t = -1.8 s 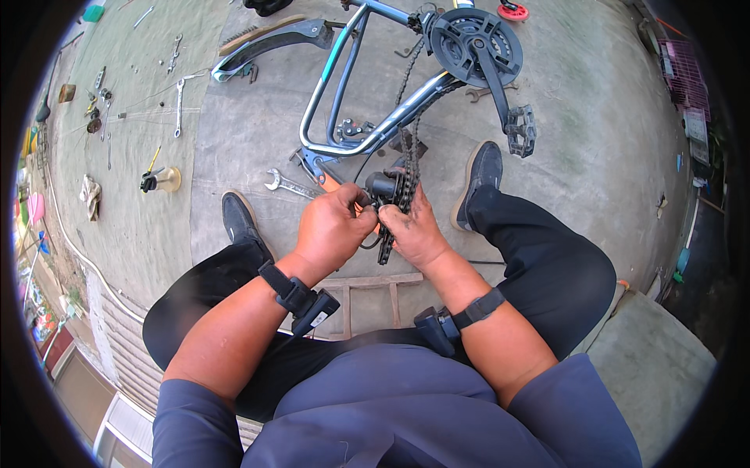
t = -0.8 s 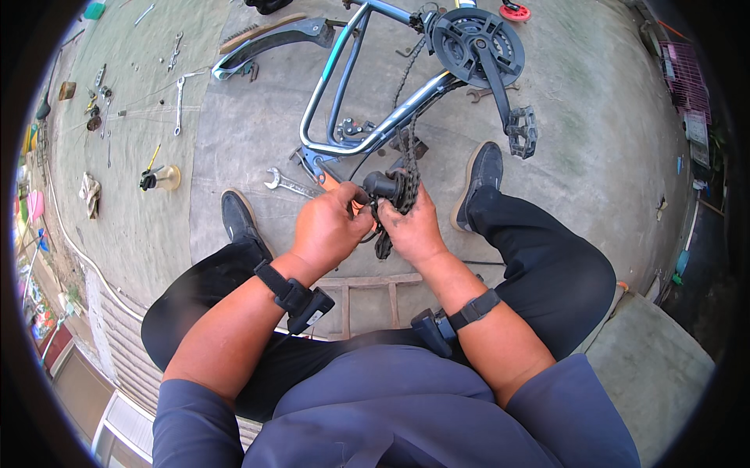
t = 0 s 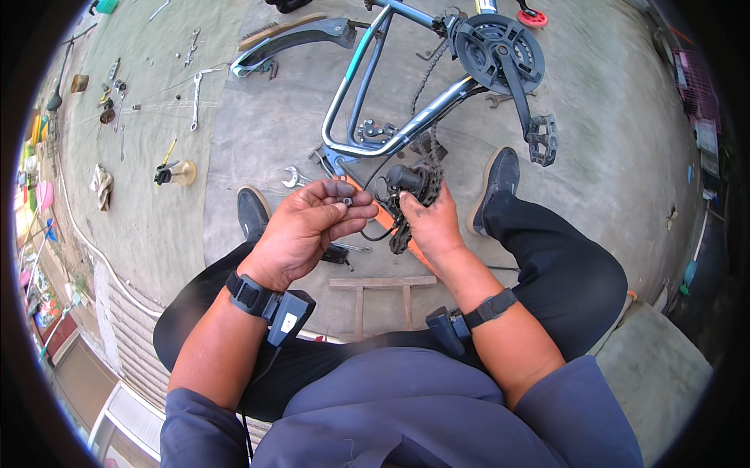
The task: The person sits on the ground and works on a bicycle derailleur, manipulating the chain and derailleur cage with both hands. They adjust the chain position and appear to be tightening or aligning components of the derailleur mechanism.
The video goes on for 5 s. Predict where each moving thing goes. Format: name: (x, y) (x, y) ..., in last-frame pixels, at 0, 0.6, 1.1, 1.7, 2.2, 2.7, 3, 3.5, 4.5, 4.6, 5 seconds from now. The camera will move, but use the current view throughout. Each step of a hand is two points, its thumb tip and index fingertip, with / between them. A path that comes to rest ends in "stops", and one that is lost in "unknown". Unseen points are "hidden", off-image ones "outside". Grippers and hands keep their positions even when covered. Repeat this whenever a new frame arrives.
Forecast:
small metal nut: (347, 201) (350, 199) (354, 205) (362, 211) (375, 204) (386, 204) stops
left hand: (344, 204)/(356, 188) (344, 199)/(356, 188) (348, 203)/(355, 189) (357, 216)/(360, 203) (372, 211)/(374, 197) (384, 211)/(385, 197) (385, 211)/(385, 198) (383, 210)/(382, 196) (378, 211)/(379, 200) stops
right hand: (402, 194)/(411, 177) (403, 194)/(412, 174) (402, 194)/(412, 174) (402, 193)/(411, 173) (399, 196)/(409, 177) (395, 198)/(403, 180) (394, 198)/(400, 181) stops

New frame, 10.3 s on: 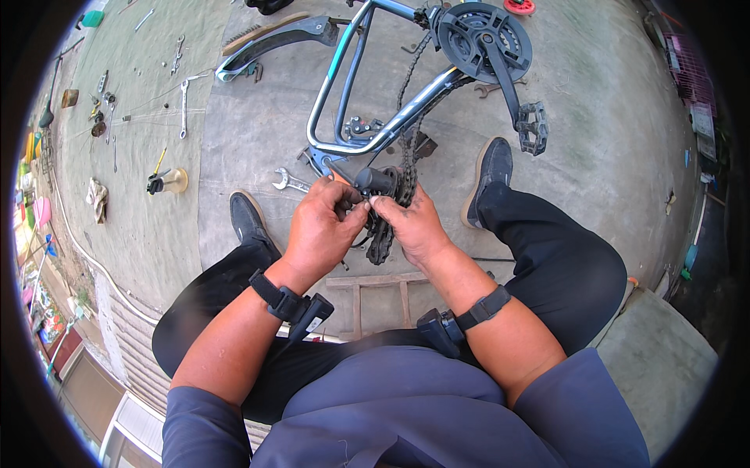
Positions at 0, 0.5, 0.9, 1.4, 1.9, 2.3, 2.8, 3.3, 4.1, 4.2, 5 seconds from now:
left hand: (365, 209)/(354, 202) (362, 209)/(353, 202) (361, 210)/(352, 199) (360, 209)/(352, 205) (361, 211)/(351, 209) (363, 211)/(353, 205) (356, 206)/(352, 204) (356, 214)/(349, 207) (355, 196)/(348, 190) stops
right hand: (375, 199)/(379, 181) (375, 198)/(379, 179) (372, 199)/(380, 178) (371, 202)/(379, 177) (370, 204)/(382, 179) (367, 205)/(385, 177) (374, 201)/(385, 178) (377, 198)/(386, 175) (365, 216)/(376, 179) (365, 215)/(377, 178) (368, 210)/(377, 182)

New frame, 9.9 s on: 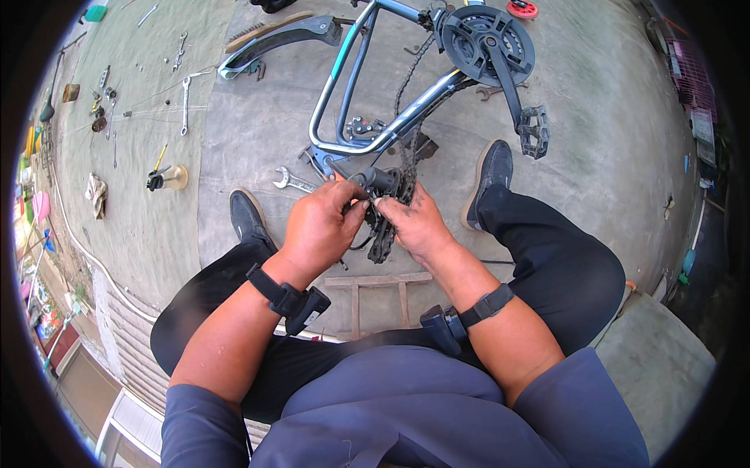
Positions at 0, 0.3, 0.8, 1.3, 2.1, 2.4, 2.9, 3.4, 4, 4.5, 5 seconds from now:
black rear derailleur: (382, 193) (383, 193) (382, 193) (384, 192) (387, 192) (392, 191) (410, 194) (418, 192) stops
bicycle chain: (414, 156) (415, 156) (414, 155) (416, 154) (417, 152) (421, 149) (429, 151) (437, 152) (439, 153) (442, 155) (431, 155)
black shift cable: (357, 248) (358, 248) (356, 248) (358, 246) (361, 242) (372, 238) (397, 237) (400, 242) (400, 241) (402, 241) (404, 237)
left hand: (362, 205)/(360, 197) (364, 207)/(360, 198) (365, 205)/(359, 198) (365, 204)/(362, 194) (362, 198)/(367, 195) (375, 195)/(377, 194) (393, 201)/(397, 197) (401, 201)/(407, 198) (405, 199)/(410, 199) (407, 197)/(408, 200) (408, 193)/(409, 197)
right hand: (377, 201)/(380, 183) (377, 200)/(379, 183) (376, 198)/(378, 185) (378, 196)/(379, 181) (382, 192)/(386, 176) (387, 193)/(395, 171) (402, 198)/(408, 170) (411, 196)/(418, 171) (416, 196)/(421, 181) (421, 194)/(432, 175) (424, 198)/(445, 169)

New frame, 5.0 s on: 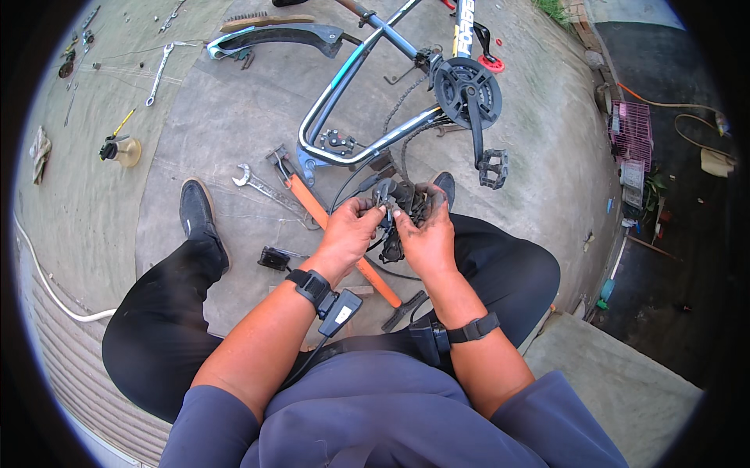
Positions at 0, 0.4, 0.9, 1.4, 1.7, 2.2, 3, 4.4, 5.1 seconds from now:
black rear derailleur: (395, 208) (389, 206) (387, 206) (381, 205) (384, 207) (383, 208) (373, 203) (374, 209) (369, 227)
bicycle chain: (408, 175) (403, 171) (399, 166) (398, 166) (400, 168) (398, 164) (399, 163) (402, 174) (404, 195)
black shift cable: (374, 246) (376, 245) (376, 245) (360, 248) (359, 250) (357, 248) (347, 244) (354, 247) (337, 191)
left hand: (383, 206)/(380, 210) (383, 207)/(377, 206) (379, 213)/(370, 208) (368, 204)/(367, 207) (367, 202)/(367, 207) (364, 203)/(364, 202) (358, 203)/(352, 201) (356, 209)/(357, 208) (364, 219)/(356, 229)
right hand: (397, 212)/(418, 189) (390, 216)/(395, 204) (386, 215)/(389, 208) (393, 205)/(411, 190) (402, 198)/(390, 191) (403, 197)/(375, 193) (389, 202)/(375, 186) (378, 220)/(376, 193) (377, 238)/(372, 221)

